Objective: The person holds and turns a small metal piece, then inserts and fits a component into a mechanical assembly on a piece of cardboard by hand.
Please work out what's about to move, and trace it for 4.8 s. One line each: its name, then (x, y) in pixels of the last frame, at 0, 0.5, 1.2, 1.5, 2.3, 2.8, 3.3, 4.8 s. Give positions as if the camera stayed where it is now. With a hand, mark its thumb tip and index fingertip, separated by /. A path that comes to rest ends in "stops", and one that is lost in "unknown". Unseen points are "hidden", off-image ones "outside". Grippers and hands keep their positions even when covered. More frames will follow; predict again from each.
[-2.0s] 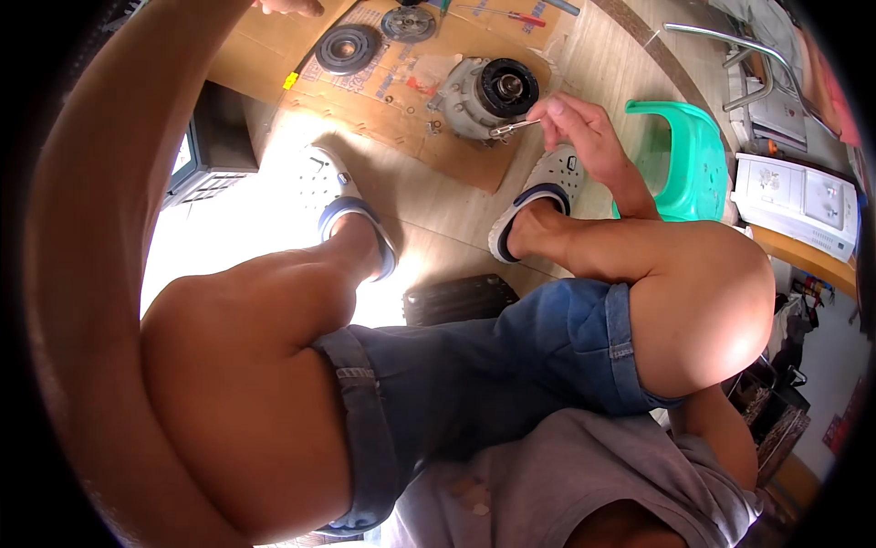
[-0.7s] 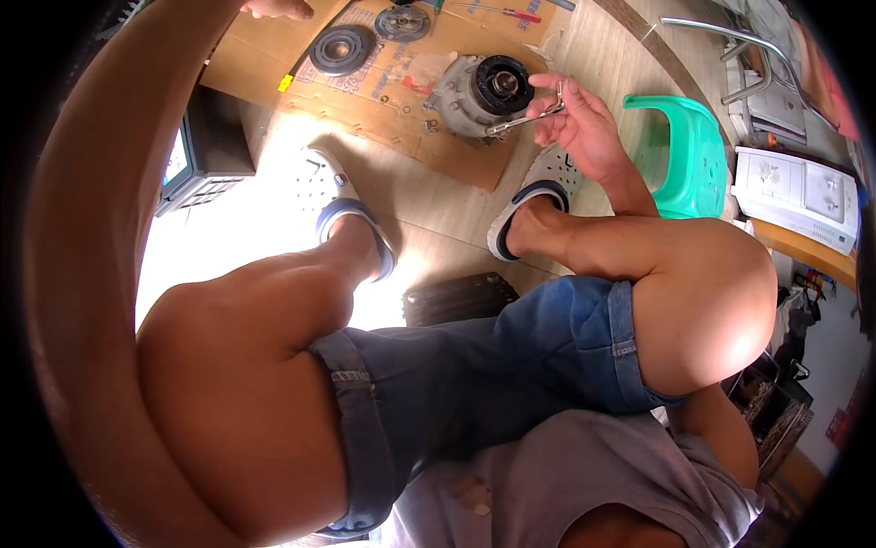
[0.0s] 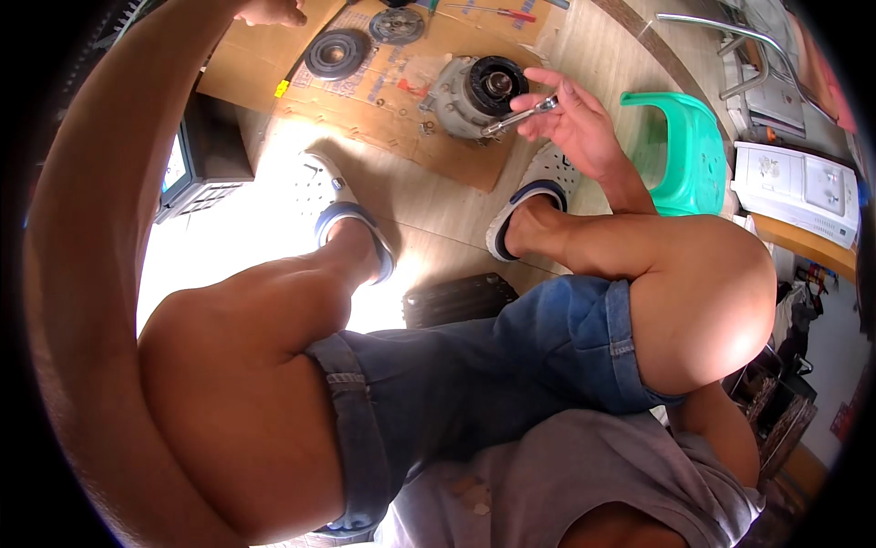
L-shaped metal socket wrench: (521, 115) (517, 116) (526, 118) (522, 104) (470, 93) (472, 91) (459, 88) (470, 76)
left hand: (292, 19)/(287, 4) (284, 29)/(281, 15) (273, 25)/(274, 10) (265, 28)/(267, 13) (274, 28)/(269, 12) (286, 29)/(275, 14) (292, 22)/(282, 8) unknown
right hand: (566, 83)/(526, 75) (550, 94)/(519, 88) (542, 101)/(527, 87) (542, 87)/(526, 71) (489, 95)/(464, 68) (484, 88)/(469, 61) (474, 79)/(456, 65) (478, 82)/(467, 67)

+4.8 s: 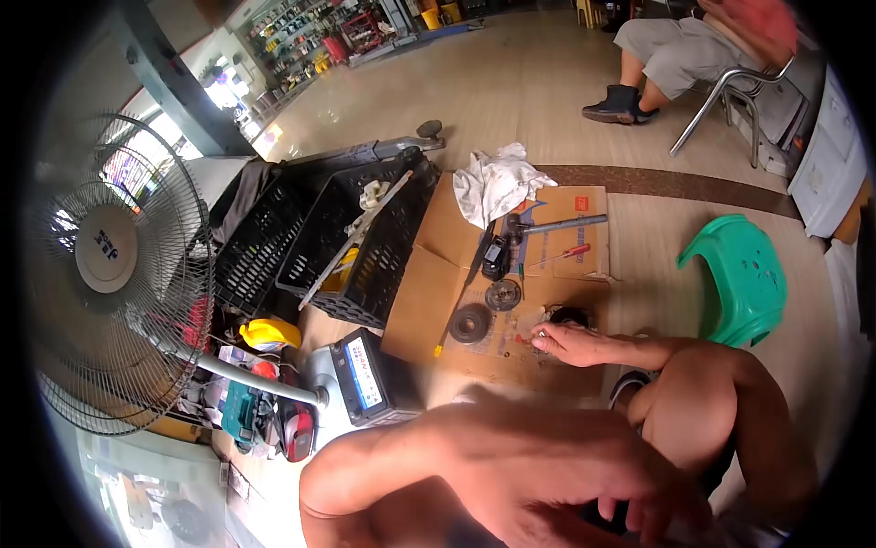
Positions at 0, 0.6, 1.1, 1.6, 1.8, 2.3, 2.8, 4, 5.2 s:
left hand: outside/(701, 540) (652, 480)/(661, 451) (453, 349)/(443, 337) (499, 381)/(495, 363) (486, 370)/(478, 358) (490, 374)/(485, 358) (493, 375)/(487, 358) unknown
right hand: (536, 342)/(533, 332) (545, 348)/(538, 347) (550, 314)/(541, 322) (541, 349)/(535, 345) (546, 318)/(537, 323) (538, 333)/(533, 336) (539, 318)/(533, 330) (539, 321)/(530, 320) (537, 305)/(537, 318)

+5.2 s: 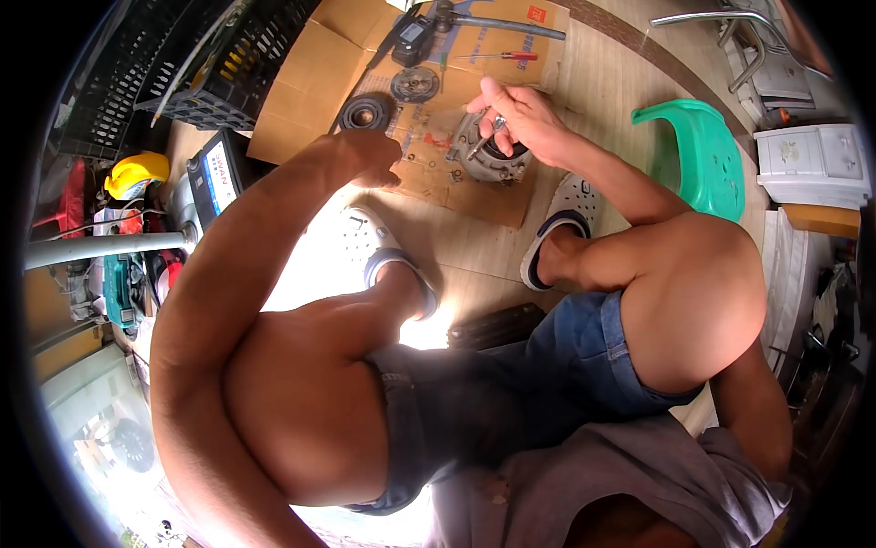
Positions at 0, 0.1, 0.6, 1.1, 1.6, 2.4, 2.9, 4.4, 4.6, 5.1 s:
right hand: (483, 87)/(472, 109) (476, 98)/(471, 111) (492, 133)/(448, 106) (483, 106)/(464, 111) (474, 119)/(463, 126) (479, 111)/(464, 116) (469, 117)/(461, 129) (486, 100)/(469, 116) (474, 123)/(466, 132) (485, 102)/(467, 115)

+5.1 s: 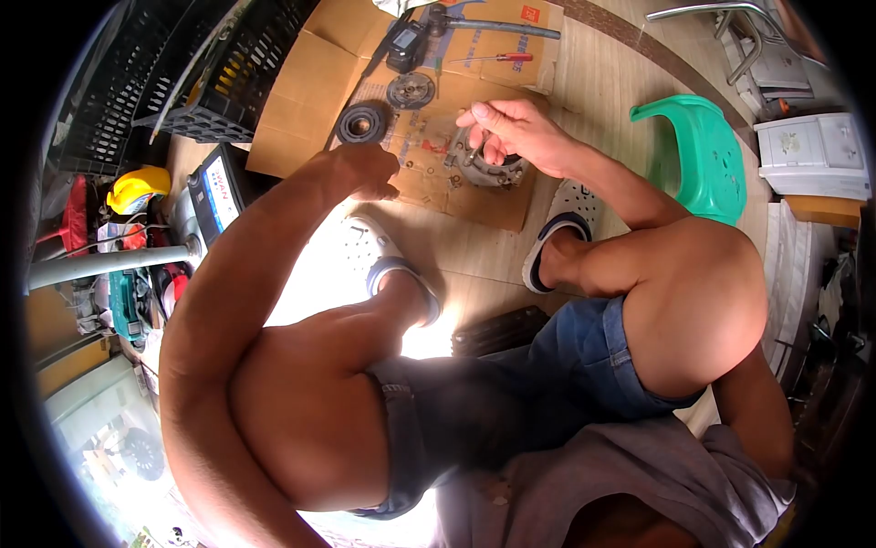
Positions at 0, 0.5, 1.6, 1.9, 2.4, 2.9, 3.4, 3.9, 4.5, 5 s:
L-shaped metal socket wrench: (480, 141) (475, 142) (482, 97) (488, 93) (483, 102) (469, 123) (454, 135) (455, 136) (451, 135) (466, 125)
right hand: (477, 111)/(462, 123) (494, 130)/(463, 124) (491, 80)/(477, 65) (491, 75)/(489, 68) (479, 85)/(488, 93) (460, 107)/(470, 112) (470, 131)/(444, 120) (456, 126)/(443, 118) (451, 120)/(447, 123) (466, 94)/(450, 108)

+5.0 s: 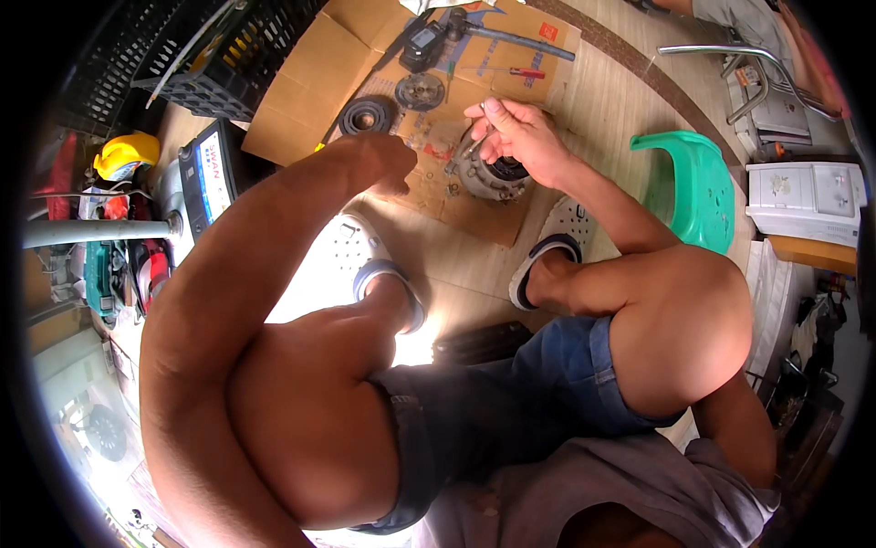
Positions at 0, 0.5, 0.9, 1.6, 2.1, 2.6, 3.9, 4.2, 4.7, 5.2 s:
L-shaped metal socket wrench: (483, 136) hidden hidden hidden hidden hidden (493, 152) (493, 157) stops
left hand: (402, 191)/(395, 175) (394, 195)/(391, 173) (405, 200)/(400, 173) (405, 200)/(398, 174) (401, 202)/(394, 178) (392, 204)/(383, 185) (444, 281)/(449, 260) (465, 277)/(469, 256) (483, 279)/(486, 260) (508, 283)/(511, 265)
right hand: (490, 105)/(468, 116) (490, 115)/(473, 108) (489, 121)/(473, 120) (485, 128)/(468, 119) (502, 114)/(475, 121) (479, 141)/(473, 145) (485, 134)/(478, 158) (489, 134)/(479, 155) (492, 134)/(478, 153) (497, 133)/(483, 153)

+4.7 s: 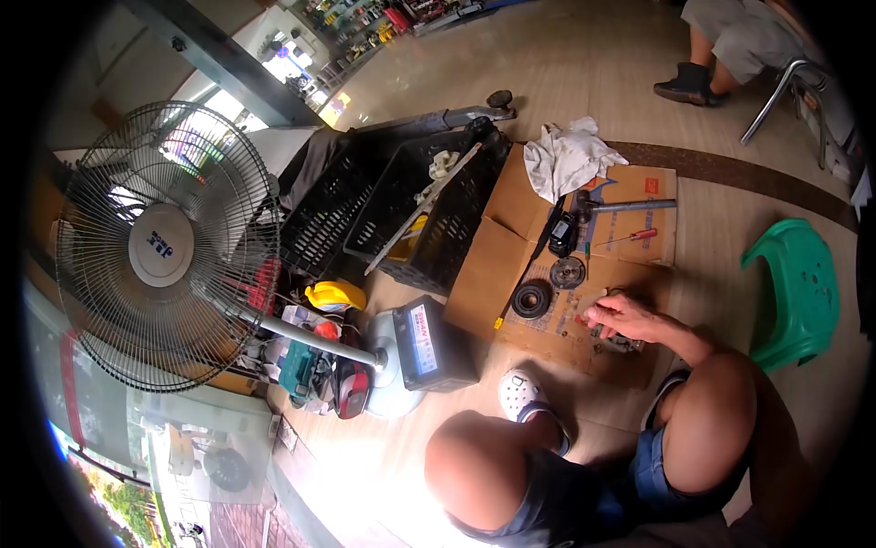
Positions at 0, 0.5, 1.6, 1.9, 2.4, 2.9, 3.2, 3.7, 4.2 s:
L-shaped metal socket wrench: (597, 323) (599, 327) (601, 322) (602, 310) stops
left hand: (594, 406)/(601, 394) (612, 408)/(619, 397) (520, 460)/(516, 426) (568, 481)/(601, 488) (575, 458)/(595, 451) (532, 365)/(529, 361) (548, 410)/(548, 407) stops
right hand: (591, 310)/(591, 322) (594, 309)/(593, 322) (598, 320)/(589, 312) (599, 292)/(599, 278) (598, 312)/(584, 293) (598, 285)/(591, 288) (588, 309)/(591, 303) (601, 286)/(592, 287) (593, 292)/(585, 292)

